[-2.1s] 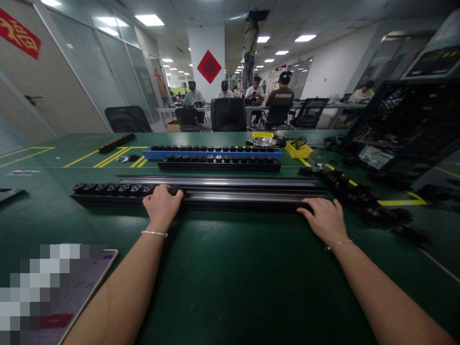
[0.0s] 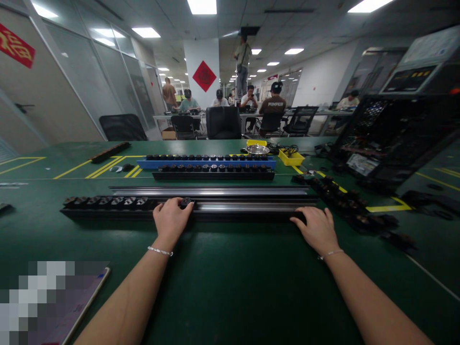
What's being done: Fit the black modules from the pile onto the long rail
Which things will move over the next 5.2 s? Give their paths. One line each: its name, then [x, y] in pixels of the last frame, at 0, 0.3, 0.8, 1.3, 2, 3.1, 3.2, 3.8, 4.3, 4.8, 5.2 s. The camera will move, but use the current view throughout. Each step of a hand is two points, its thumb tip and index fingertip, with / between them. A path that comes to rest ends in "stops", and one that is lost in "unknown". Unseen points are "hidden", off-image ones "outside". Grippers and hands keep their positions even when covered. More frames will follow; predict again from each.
black socket module: [186, 202] [188, 203] [191, 202] [194, 203] [198, 203] [207, 204] [208, 204] [212, 204] [215, 205] [219, 204] [223, 205]
left hand: [191, 203]/[184, 202] [193, 203]/[186, 202] [195, 203]/[188, 201] [198, 204]/[191, 201] [200, 205]/[193, 200] [204, 208]/[201, 203] [205, 209]/[202, 203] [209, 210]/[207, 205] [210, 214]/[209, 206] [211, 217]/[214, 206] [212, 219]/[216, 209]
right hand: [292, 217]/[296, 213] [292, 217]/[296, 213] [292, 217]/[295, 213] [292, 217]/[295, 213] [292, 217]/[295, 212] [292, 217]/[295, 212] [292, 217]/[296, 212] [292, 217]/[295, 212] [293, 216]/[297, 213] [295, 217]/[299, 214] [284, 215]/[284, 207]

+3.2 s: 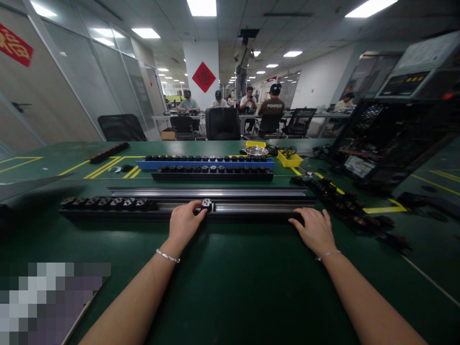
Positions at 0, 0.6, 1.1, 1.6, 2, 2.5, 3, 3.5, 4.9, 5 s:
black socket module: [207, 205] [211, 205] [215, 206] [218, 205] [222, 206] [225, 205] [226, 205] [233, 205] [253, 205] [255, 205]
left hand: [204, 210]/[201, 204] [208, 211]/[207, 206] [209, 215]/[209, 207] [211, 218]/[213, 207] [211, 220]/[216, 210] [215, 227]/[219, 209] stops
right hand: [290, 218]/[294, 214] [290, 218]/[294, 213] [292, 217]/[296, 214] [294, 219]/[298, 215] [283, 216]/[283, 208] [219, 209]/[225, 198] [221, 207]/[225, 199] [230, 206]/[232, 200] [251, 205]/[252, 199] [252, 205]/[253, 199]

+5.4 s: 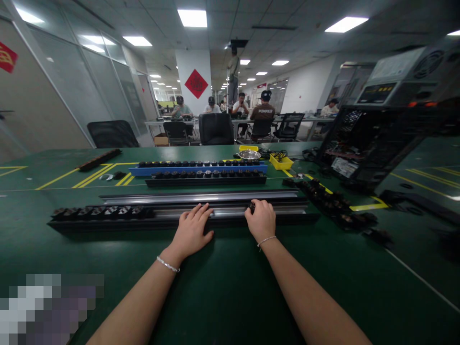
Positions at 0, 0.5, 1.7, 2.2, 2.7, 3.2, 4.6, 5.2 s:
black socket module: [253, 207] [256, 207] [269, 207] [275, 207] [280, 207] [284, 206] [299, 206] [305, 205]
right hand: [251, 208]/[251, 202] [254, 207]/[254, 202] [266, 207]/[267, 201] [271, 208]/[276, 201] [276, 208]/[279, 202] [279, 208]/[283, 202] [294, 207]/[299, 201] [301, 207]/[306, 201]

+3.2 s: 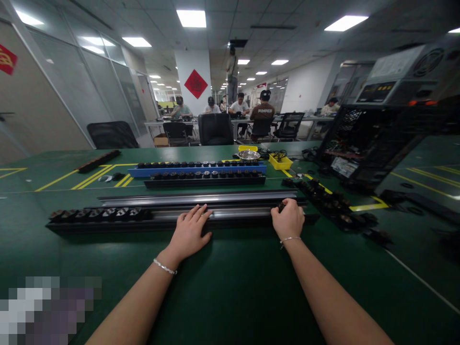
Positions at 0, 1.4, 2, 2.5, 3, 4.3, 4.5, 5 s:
black socket module: [282, 207] [297, 206] [304, 206] [308, 206] [313, 206] [337, 206] [351, 220] [352, 229]
right hand: [278, 209]/[282, 202] [293, 207]/[298, 201] [300, 207]/[305, 202] [303, 206]/[308, 202] [308, 206]/[313, 202] [332, 207]/[338, 202] [342, 220]/[348, 214] [350, 231]/[354, 223]

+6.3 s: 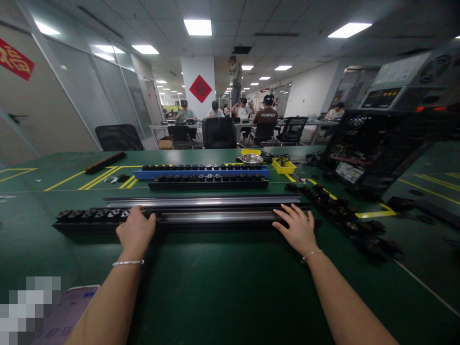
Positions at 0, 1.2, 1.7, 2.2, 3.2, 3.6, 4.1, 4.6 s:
black socket module: [149, 215] [165, 214] [171, 214] [176, 213] [184, 213] [186, 213] [191, 212] [196, 213]
left hand: [154, 211]/[142, 209] [171, 212]/[160, 205] [177, 212]/[166, 205] [181, 213]/[171, 205] [187, 214]/[179, 206] [187, 215]/[181, 206] [191, 216]/[185, 208] [195, 218]/[191, 208]

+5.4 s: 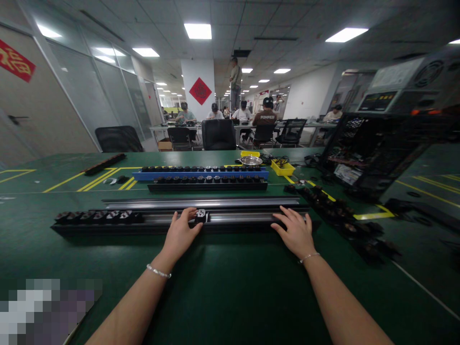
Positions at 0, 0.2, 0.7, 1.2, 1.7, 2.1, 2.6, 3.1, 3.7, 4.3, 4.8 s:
black socket module: [202, 215] [204, 214] [209, 215] [211, 214] [213, 214] [216, 215] [218, 215] [224, 214] [233, 215] [238, 214] [244, 214]
left hand: [200, 223]/[197, 211] [203, 225]/[200, 212] [206, 229]/[204, 214] [206, 231]/[206, 215] [207, 233]/[208, 214] stops
right hand: [273, 223]/[273, 216] [273, 223]/[273, 216] [272, 223]/[273, 215] [230, 224]/[231, 212] [211, 218]/[215, 208] [212, 218]/[216, 209] [216, 216]/[218, 209] [222, 215]/[224, 210] [231, 215]/[232, 209] [236, 215]/[237, 209] [240, 216]/[246, 207]

